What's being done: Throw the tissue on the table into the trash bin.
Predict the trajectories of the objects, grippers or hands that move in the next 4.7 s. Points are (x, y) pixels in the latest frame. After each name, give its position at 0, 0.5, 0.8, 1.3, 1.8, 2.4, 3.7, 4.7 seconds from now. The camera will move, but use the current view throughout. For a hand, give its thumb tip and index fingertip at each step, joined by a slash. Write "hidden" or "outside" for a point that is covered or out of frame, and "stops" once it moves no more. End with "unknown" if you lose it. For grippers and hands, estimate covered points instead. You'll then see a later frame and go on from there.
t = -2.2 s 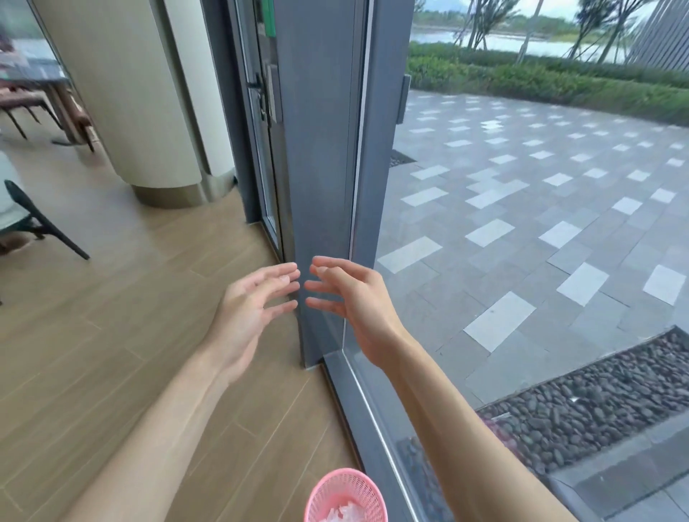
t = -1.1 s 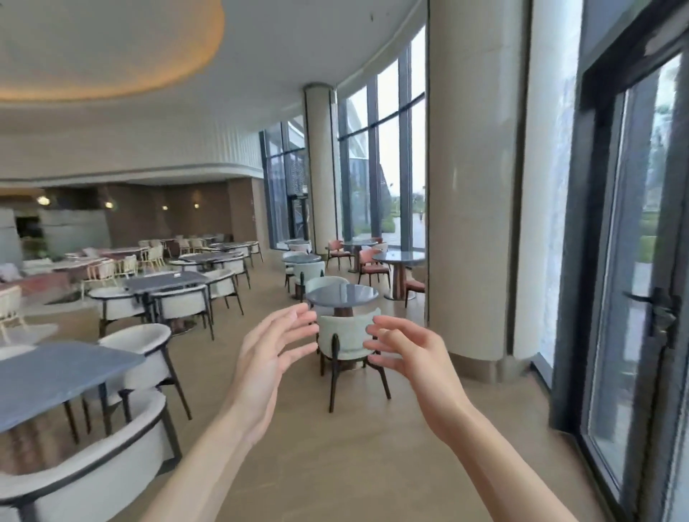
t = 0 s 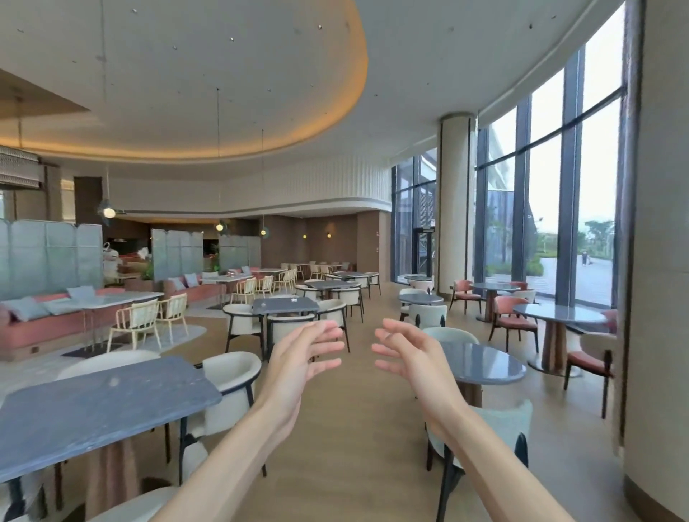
left hand: (320, 326)/(337, 327) (323, 283)/(330, 283) (338, 272)/(341, 272) (324, 270)/(328, 271) (308, 261)/(312, 261) (298, 258)/(300, 258) (269, 262)/(271, 263) (245, 270)/(247, 270)
right hand: (385, 336)/(381, 324) (348, 284)/(350, 276) (352, 273)/(352, 268) (334, 272)/(333, 268) (319, 260)/(319, 258) (305, 258)/(304, 256) (273, 263)/(273, 263) (251, 270)/(252, 269)

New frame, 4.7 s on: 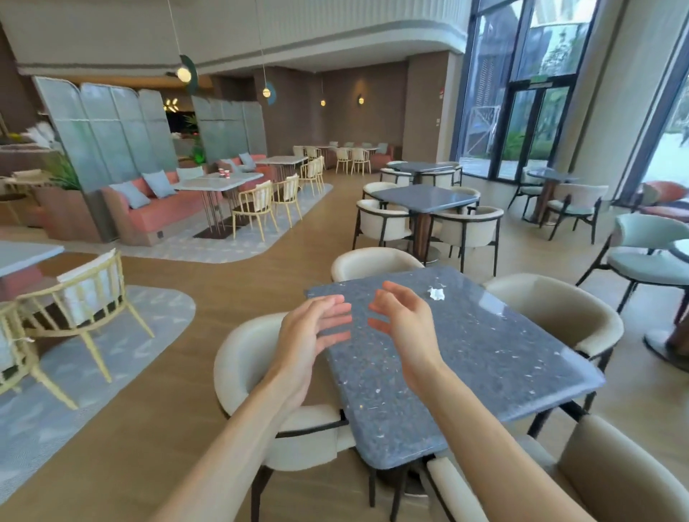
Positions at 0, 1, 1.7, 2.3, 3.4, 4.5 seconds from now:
left hand: (328, 302)/(344, 301) (144, 188)/(155, 189) (200, 170)/(206, 172) (284, 173)/(288, 175) (403, 210)/(402, 209) (423, 289)/(430, 289)
right hand: (381, 298)/(380, 285) (166, 190)/(172, 188) (223, 180)/(227, 179) (298, 186)/(303, 185) (402, 224)/(408, 226) (422, 293)/(424, 296)

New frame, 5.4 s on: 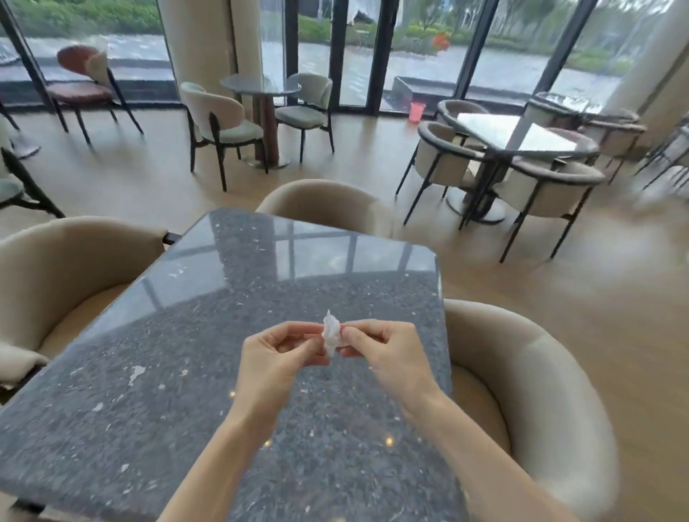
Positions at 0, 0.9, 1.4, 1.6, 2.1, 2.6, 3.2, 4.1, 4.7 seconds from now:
crumpled white tissue: (331, 334) outside outside outside outside outside outside outside outside
right hand: (343, 334)/(333, 334) outside outside outside outside outside outside outside outside

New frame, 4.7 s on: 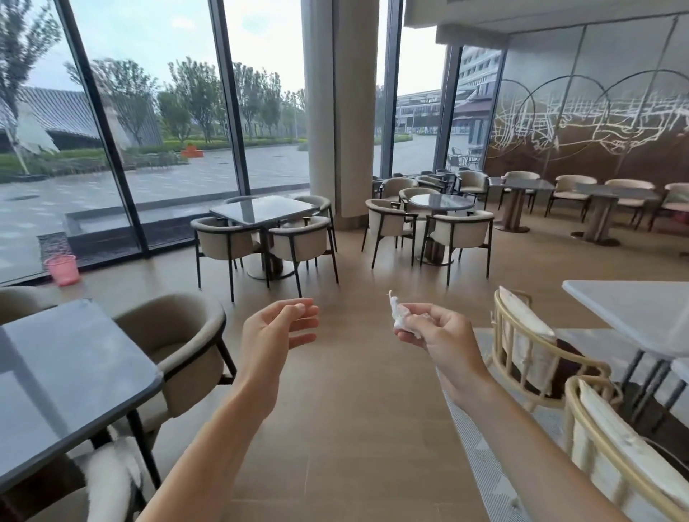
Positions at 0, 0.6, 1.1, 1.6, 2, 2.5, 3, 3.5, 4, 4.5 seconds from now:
crumpled white tissue: (401, 314) (318, 214) (282, 202) (248, 190) (215, 184) (178, 184) (147, 176) (109, 170) (72, 177) (50, 185)
left hand: (296, 311)/(314, 305) (269, 219)/(278, 215) (244, 203)/(251, 202) (218, 196)/(224, 195) (187, 191)/(191, 190) (155, 189)/(159, 189) (125, 180)/(129, 180) (91, 176)/(94, 176) (54, 182)/(57, 181) (33, 187)/(36, 187)
right hand: (402, 318)/(398, 313) (318, 218)/(318, 219) (285, 207)/(283, 205) (251, 195)/(250, 195) (216, 188)/(215, 188) (178, 188)/(178, 189) (147, 180)/(145, 179) (108, 173)/(107, 172) (72, 181)/(71, 181) (50, 188)/(50, 189)

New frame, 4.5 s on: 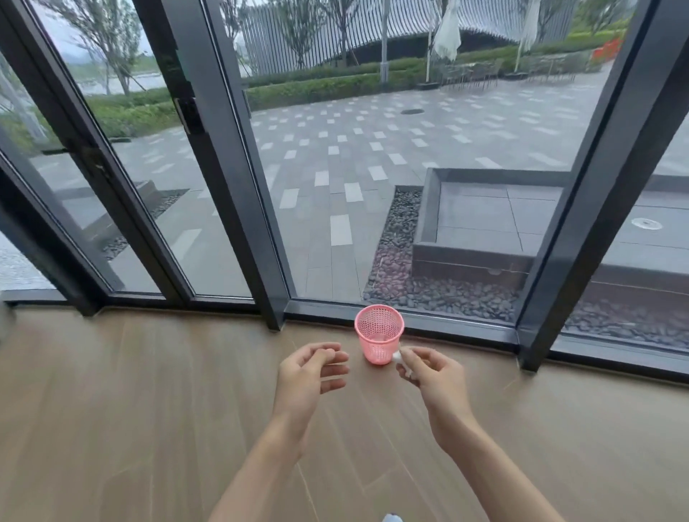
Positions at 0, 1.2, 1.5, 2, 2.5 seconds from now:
crumpled white tissue: (399, 358) (366, 271) (368, 286) (373, 304) (374, 288)
left hand: (327, 355)/(341, 351) (334, 265)/(339, 267) (357, 282)/(361, 279) (369, 304)/(373, 304) (364, 284)/(369, 283)
right hand: (399, 352)/(396, 356) (368, 279)/(368, 276) (370, 291)/(369, 290) (376, 310)/(373, 309) (387, 297)/(386, 296)

